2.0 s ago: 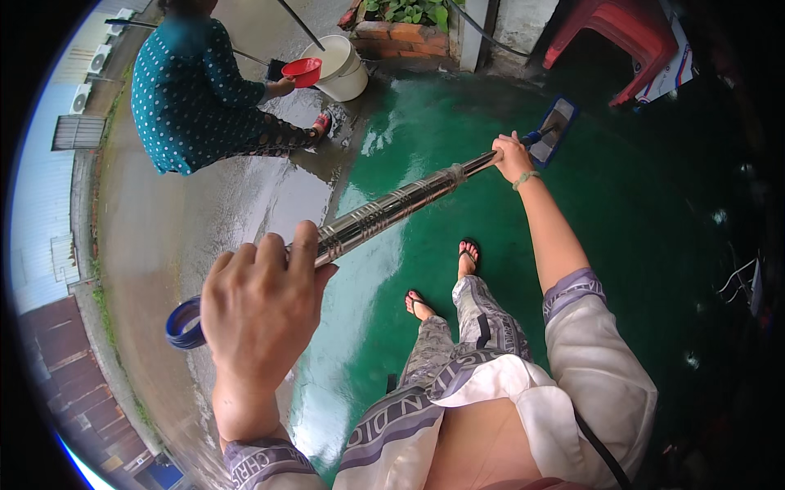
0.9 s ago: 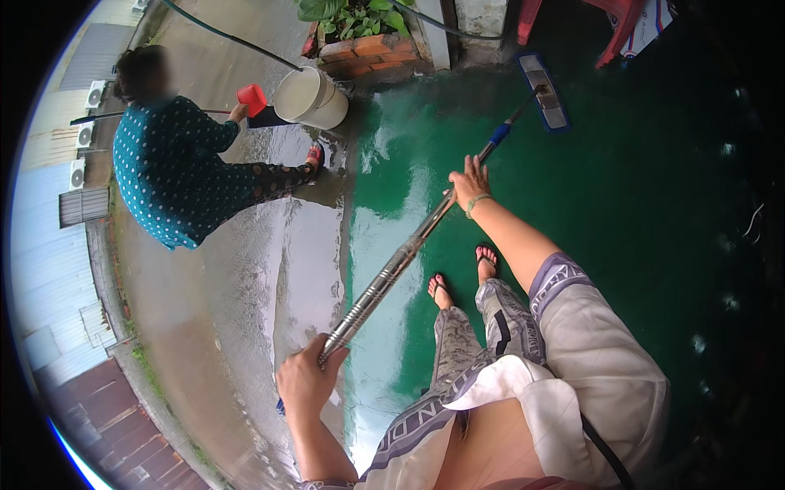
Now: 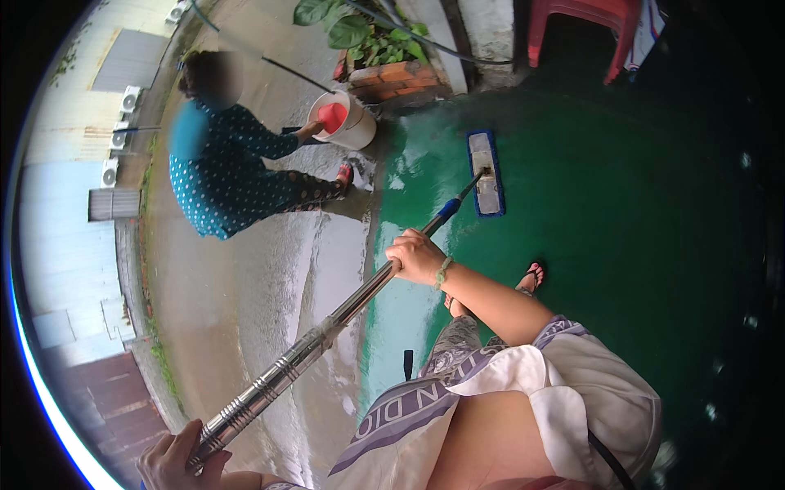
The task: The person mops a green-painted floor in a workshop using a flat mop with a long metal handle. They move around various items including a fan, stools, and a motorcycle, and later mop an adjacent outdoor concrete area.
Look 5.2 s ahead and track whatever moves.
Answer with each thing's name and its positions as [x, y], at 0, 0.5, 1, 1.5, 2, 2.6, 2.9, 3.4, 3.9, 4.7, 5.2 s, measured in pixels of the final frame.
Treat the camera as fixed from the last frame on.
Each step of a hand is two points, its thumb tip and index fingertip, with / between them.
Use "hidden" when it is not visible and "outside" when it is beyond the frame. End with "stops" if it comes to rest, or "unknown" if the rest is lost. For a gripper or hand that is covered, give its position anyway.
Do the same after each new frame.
flat mop with long metal handle: [380, 279] [599, 195] [718, 101] hidden [758, 203] hidden hidden hidden hidden hidden hidden
left hand: [229, 456]/[191, 428] [448, 363]/[418, 305] unknown
right hand: [392, 273]/[399, 264] [562, 196]/[571, 196] [680, 111]/[681, 116] unknown

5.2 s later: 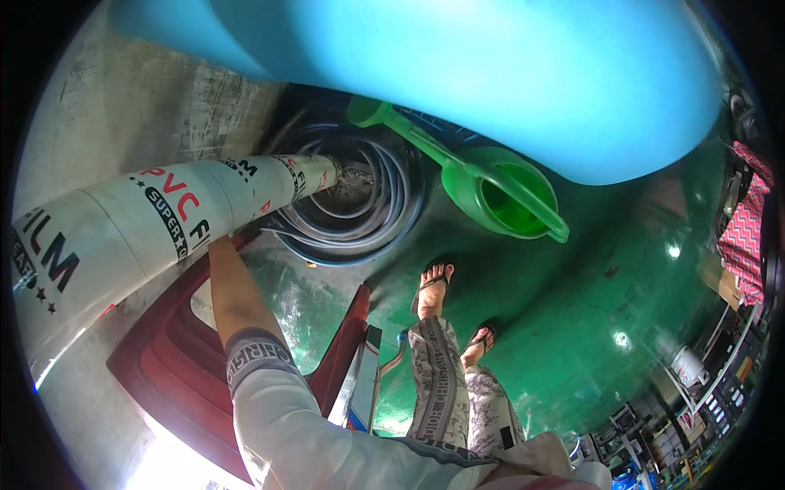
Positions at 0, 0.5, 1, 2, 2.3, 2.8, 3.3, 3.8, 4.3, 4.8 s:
left hand: [197, 205]/[207, 200] [192, 212]/[203, 206] [260, 227]/[267, 227] outside outside outside outside outside outside outside
right hand: [524, 415]/[525, 418] [526, 420]/[527, 423] [524, 441]/[524, 443] outside/[521, 489] outside outside outside outside outside outside

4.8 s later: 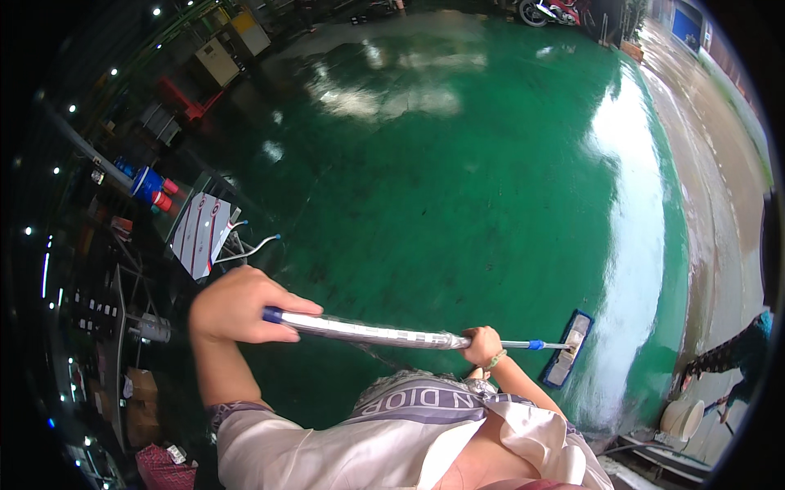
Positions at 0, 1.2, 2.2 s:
flat mop with long metal handle: [459, 342] [521, 235] [494, 233]
left hand: [291, 341]/[313, 313] [368, 152]/[398, 129] [358, 185]/[379, 167]
right hand: [457, 345]/[463, 340] [499, 258]/[505, 254] [498, 309]/[521, 296]

